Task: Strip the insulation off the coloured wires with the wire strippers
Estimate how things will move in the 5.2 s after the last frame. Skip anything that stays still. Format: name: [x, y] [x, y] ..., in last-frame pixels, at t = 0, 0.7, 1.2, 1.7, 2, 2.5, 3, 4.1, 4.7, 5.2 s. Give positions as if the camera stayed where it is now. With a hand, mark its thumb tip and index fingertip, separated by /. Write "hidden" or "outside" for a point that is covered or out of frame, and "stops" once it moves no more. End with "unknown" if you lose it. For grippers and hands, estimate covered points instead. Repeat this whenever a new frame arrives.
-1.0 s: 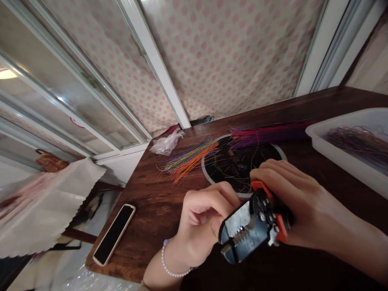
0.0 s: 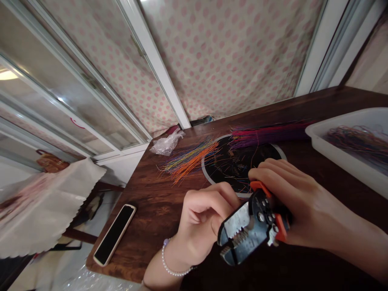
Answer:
orange and black wire strippers: [264, 216] [264, 216] [265, 216] [266, 218] [266, 218] [266, 219] [267, 219] [265, 216] [302, 179] [292, 178]
thin dark brown wire: [213, 229] [214, 229] [214, 229] [215, 229] [215, 230] [215, 229] [215, 230] [214, 229] [257, 227] [264, 227]
left hand: [229, 243]/[226, 233] [240, 244]/[220, 236] [232, 251]/[220, 239] [237, 238]/[220, 239] [240, 232]/[222, 239] [246, 235]/[222, 239] [242, 238]/[217, 236] [235, 235]/[221, 239] [259, 231]/[256, 244] [263, 226]/[262, 239]
right hand: [260, 197]/[256, 197] [266, 202]/[255, 193] [262, 202]/[256, 198] [260, 201]/[257, 198] [260, 201]/[253, 192] [261, 202]/[252, 193] [260, 203]/[258, 200] [261, 200]/[261, 203] [262, 224]/[261, 221] [264, 220]/[271, 221]

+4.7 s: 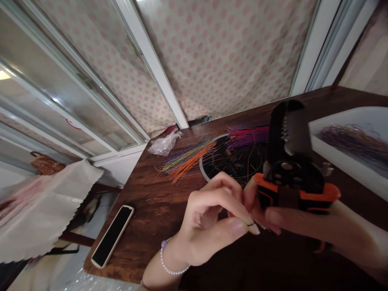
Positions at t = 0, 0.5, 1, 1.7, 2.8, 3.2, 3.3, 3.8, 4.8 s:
orange and black wire strippers: [293, 176] [284, 175] [271, 166] [247, 194] [251, 199] [251, 195] [257, 189] [260, 167] [254, 172]
thin dark brown wire: [251, 224] [258, 224] [204, 195] [199, 196] [198, 199] [197, 199] [212, 197] [207, 216] [215, 206]
left hand: [252, 227]/[250, 240] [257, 223]/[257, 235] [217, 190]/[226, 196] [208, 198]/[212, 198] [206, 205]/[212, 209] [207, 201]/[215, 209] [217, 201]/[224, 214] [237, 241]/[268, 263] [239, 227]/[249, 229]
right hand: [256, 221]/[255, 218] [258, 217]/[265, 218] [261, 183]/[258, 183] [259, 198]/[240, 184] [265, 203]/[248, 193] [266, 195]/[254, 191] [267, 190]/[258, 186] [264, 177]/[266, 175] [264, 179]/[263, 177]

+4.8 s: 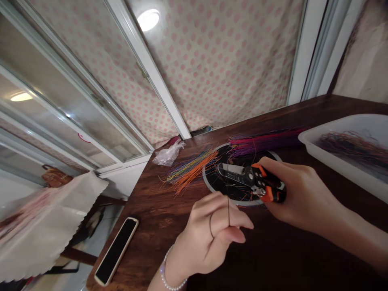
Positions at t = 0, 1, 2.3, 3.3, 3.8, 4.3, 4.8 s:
orange and black wire strippers: [255, 181] [262, 170] [249, 189] [254, 166] [247, 173] [251, 169] [254, 188]
thin dark brown wire: [218, 213] [173, 202] [206, 193] [214, 195] [197, 184] [193, 183] [199, 192]
left hand: [239, 232]/[251, 236] [173, 195]/[195, 163] [216, 193]/[225, 214] [211, 203]/[225, 214] [202, 179]/[201, 207] [185, 182]/[186, 210] [188, 188]/[192, 221]
right hand: [265, 187]/[263, 185] [269, 179]/[269, 179] [266, 194]/[261, 192] [261, 177]/[261, 176] [263, 184]/[258, 177] [264, 179]/[262, 175] [258, 201]/[246, 192]

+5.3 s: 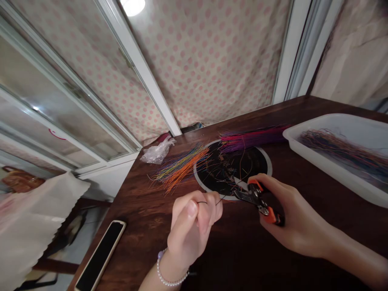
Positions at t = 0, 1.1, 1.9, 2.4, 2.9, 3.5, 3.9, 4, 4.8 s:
orange and black wire strippers: [256, 197] [260, 202] [263, 201] [265, 194] [264, 191] [267, 191] [268, 184] [371, 171] [248, 206]
thin dark brown wire: [210, 203] [221, 204] [220, 204] [226, 196] [228, 192] [226, 196] [222, 194] [198, 194] [205, 200]
left hand: [197, 198]/[196, 234] [207, 199]/[201, 237] [206, 193]/[200, 230] [214, 181]/[205, 215] [220, 182]/[209, 213] [215, 184]/[204, 216] [211, 183]/[200, 217] [197, 181]/[186, 216] [198, 191]/[186, 227]
right hand: [263, 208]/[247, 189] [264, 208]/[258, 195] [268, 205]/[266, 200] [276, 196]/[276, 193] [281, 190]/[279, 188] [282, 190]/[276, 181] [281, 183]/[278, 174] [337, 152]/[322, 155] [258, 212]/[246, 198]

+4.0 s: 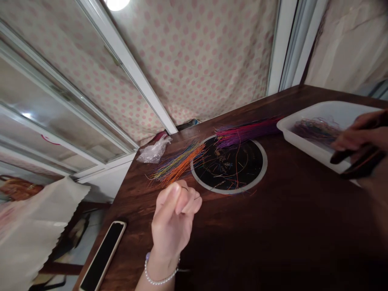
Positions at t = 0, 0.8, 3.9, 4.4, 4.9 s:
orange and black wire strippers: [359, 158] [244, 198] [241, 199] stops
thin dark brown wire: [189, 191] [195, 196] hidden hidden [248, 149]
left hand: [187, 178]/[178, 213] [186, 188]/[178, 224] [180, 190]/[196, 199] [177, 185]/[190, 199] [188, 174]/[203, 187]
right hand: [326, 141]/[312, 146] [254, 204]/[242, 191] unknown

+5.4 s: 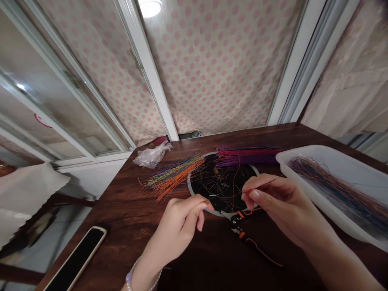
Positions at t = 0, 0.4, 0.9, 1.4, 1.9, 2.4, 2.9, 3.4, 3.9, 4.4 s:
thin dark brown wire: [258, 189] [261, 185] [280, 188] [269, 175] [246, 172] [242, 178] [238, 183] [235, 184] hidden hidden
thin blue wire: hidden hidden hidden hidden hidden hidden [177, 181] [195, 197] [187, 181] hidden
left hand: [204, 201]/[213, 215] [203, 207]/[216, 222] [207, 208]/[213, 208] [192, 187]/[189, 183] [190, 187]/[187, 182] [192, 189]/[190, 184] [182, 187]/[182, 186] [200, 194]/[190, 192] [186, 189]/[188, 189] [196, 194]/[193, 190]
right hand: [247, 193]/[243, 193] [244, 196]/[242, 198] [255, 191]/[253, 198] [257, 185]/[254, 185] [253, 187]/[245, 181] [249, 189]/[241, 188] [242, 191]/[237, 189] [236, 183]/[229, 179] [239, 177]/[231, 166] [261, 166]/[254, 155]

